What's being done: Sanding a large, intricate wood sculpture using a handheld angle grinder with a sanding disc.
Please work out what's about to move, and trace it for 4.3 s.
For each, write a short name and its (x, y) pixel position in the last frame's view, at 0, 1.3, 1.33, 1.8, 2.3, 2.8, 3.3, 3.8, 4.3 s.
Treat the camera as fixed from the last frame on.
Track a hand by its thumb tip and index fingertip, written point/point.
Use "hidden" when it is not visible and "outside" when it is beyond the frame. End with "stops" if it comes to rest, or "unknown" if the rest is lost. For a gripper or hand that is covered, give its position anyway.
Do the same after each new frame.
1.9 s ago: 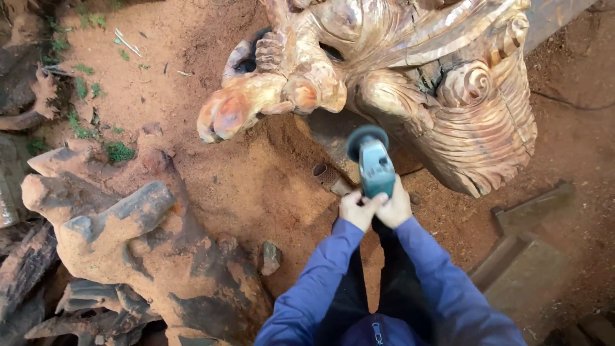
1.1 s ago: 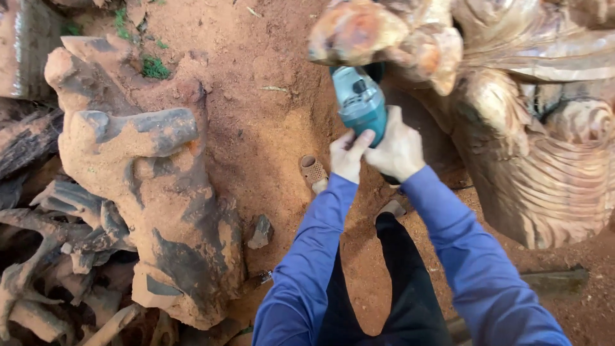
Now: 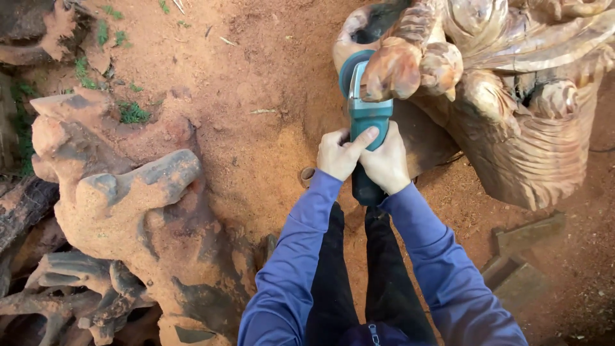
teal angle grinder with sanding disc: (370, 123) (390, 133) (389, 133) (395, 136) (395, 134) (399, 134) (400, 135) (401, 138) (406, 135)
left hand: (373, 133)/(362, 142) (394, 142)/(385, 152) (394, 144)/(386, 153) (402, 151)/(394, 154) (402, 149)/(393, 153) (413, 146)/(400, 146) (412, 148)/(401, 145) (417, 152)/(407, 146) (421, 151)/(408, 144)
right hand: (352, 137)/(373, 129) (381, 152)/(398, 134) (381, 154)/(398, 136) (394, 158)/(409, 137) (393, 157)/(407, 134) (398, 155)/(410, 131) (397, 159)/(412, 135) (403, 163)/(418, 135) (404, 159)/(420, 135)

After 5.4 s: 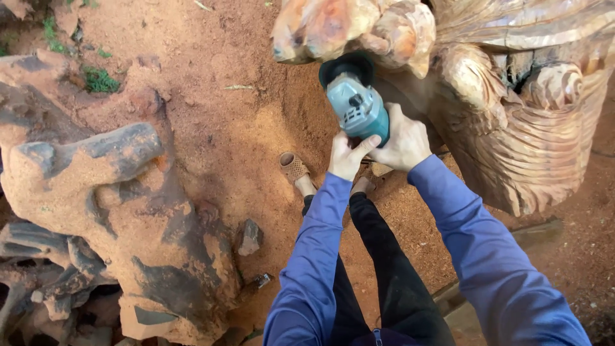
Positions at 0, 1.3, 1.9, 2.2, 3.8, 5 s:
teal angle grinder with sanding disc: (364, 117) (454, 147) (440, 138) (460, 141) (453, 175) (445, 169)
left hand: (375, 135)/(373, 126) (457, 167)/(450, 163) (452, 159)/(454, 148) (479, 152)/(457, 159) (462, 183)/(454, 175) (462, 167)/(448, 152)
right hand: (369, 142)/(383, 111) (451, 176)/(473, 156) (433, 174)/(466, 147) (449, 161)/(471, 153) (427, 189)/(450, 187) (428, 181)/(445, 169)

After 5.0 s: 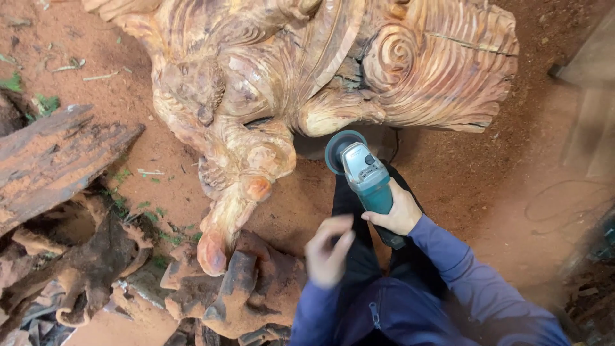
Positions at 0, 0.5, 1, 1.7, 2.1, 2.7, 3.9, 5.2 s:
teal angle grinder with sanding disc: (373, 188) (364, 171) (396, 99) (378, 100) (384, 97) (396, 89) (360, 103) (378, 74)
right hand: (363, 214)/(376, 182) (359, 201)/(373, 166) (387, 136)/(411, 84) (374, 132)/(391, 84) (383, 128)/(396, 77) (398, 120)/(406, 67) (363, 132)/(376, 86) (386, 105)/(402, 57)

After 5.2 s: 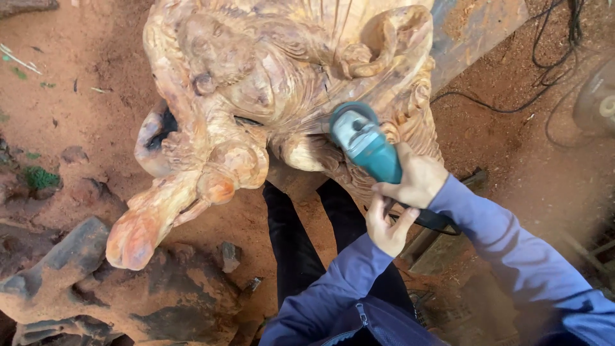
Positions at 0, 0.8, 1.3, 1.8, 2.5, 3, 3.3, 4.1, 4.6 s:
teal angle grinder with sanding disc: (379, 160) (448, 128) (409, 120) (439, 108) (498, 270) outside outside outside outside
left hand: (415, 210)/(393, 182) (457, 183)/(443, 154) (424, 136)/(427, 139) (447, 129)/(439, 137) (299, 274)/(293, 272) (298, 317)/(297, 315) (305, 319)/(303, 321) outside outside
right hand: (374, 187)/(398, 158) (430, 153)/(460, 130) (408, 152)/(426, 116) (433, 135)/(451, 108) (489, 287)/(480, 266) outside outside outside outside

